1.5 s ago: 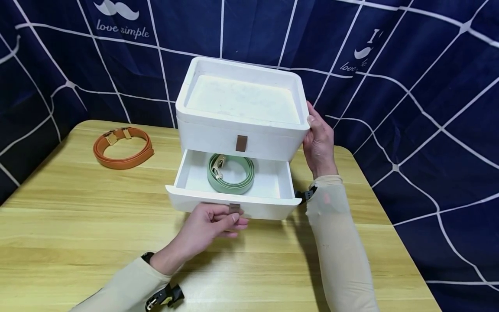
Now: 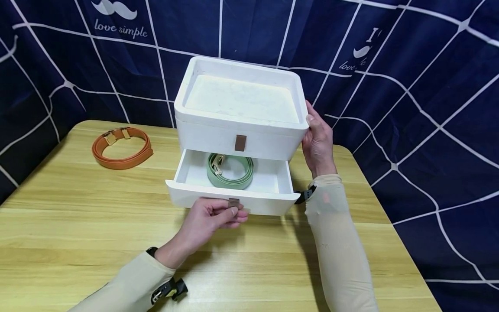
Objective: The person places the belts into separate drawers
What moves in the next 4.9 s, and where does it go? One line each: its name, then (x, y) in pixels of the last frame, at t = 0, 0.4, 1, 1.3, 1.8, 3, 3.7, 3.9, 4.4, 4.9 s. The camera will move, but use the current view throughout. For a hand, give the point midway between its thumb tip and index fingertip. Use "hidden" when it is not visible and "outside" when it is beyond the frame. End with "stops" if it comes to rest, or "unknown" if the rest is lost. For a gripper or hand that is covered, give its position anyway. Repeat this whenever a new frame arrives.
left hand: (248, 212) (248, 211) (248, 210) (248, 209) (248, 208) (247, 204) (248, 202) stops

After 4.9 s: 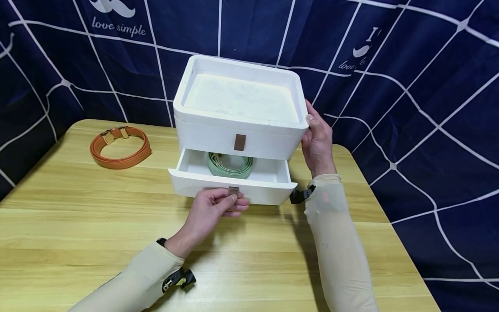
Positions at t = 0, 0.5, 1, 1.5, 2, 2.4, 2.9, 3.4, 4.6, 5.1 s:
left hand: (247, 198) (248, 196) (248, 194) (248, 194) (248, 193) (248, 192) (248, 190) (248, 189) (248, 185) (248, 185)

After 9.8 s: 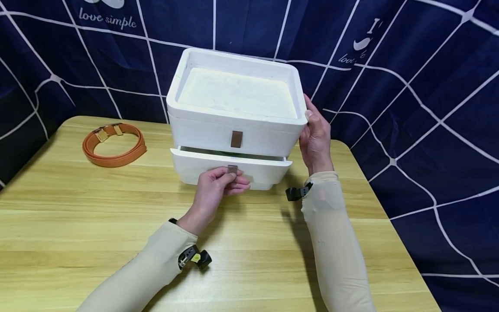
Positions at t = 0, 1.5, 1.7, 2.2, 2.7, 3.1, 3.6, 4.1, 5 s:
left hand: (247, 175) (246, 171) (246, 171) (246, 170) (246, 168) (246, 167) (245, 169) (244, 183) (238, 190)

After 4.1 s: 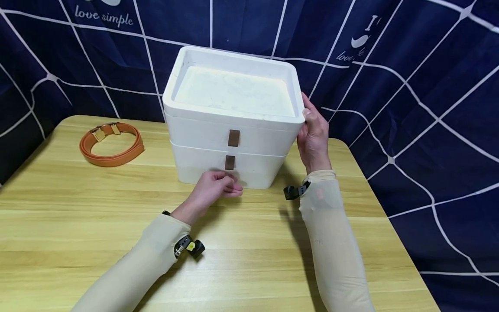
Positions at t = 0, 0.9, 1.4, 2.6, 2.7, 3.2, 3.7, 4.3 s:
left hand: (242, 182) (237, 189) (239, 188) (237, 193) (237, 194) (235, 197) (236, 200) (236, 201)

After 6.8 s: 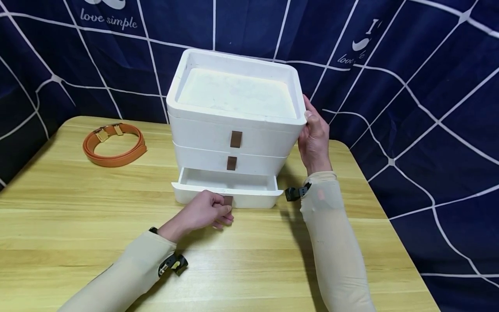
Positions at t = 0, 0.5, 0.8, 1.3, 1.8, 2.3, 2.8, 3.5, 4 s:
left hand: (236, 215) (236, 217) (235, 219) (235, 221) (234, 222) (234, 223) (233, 224) stops

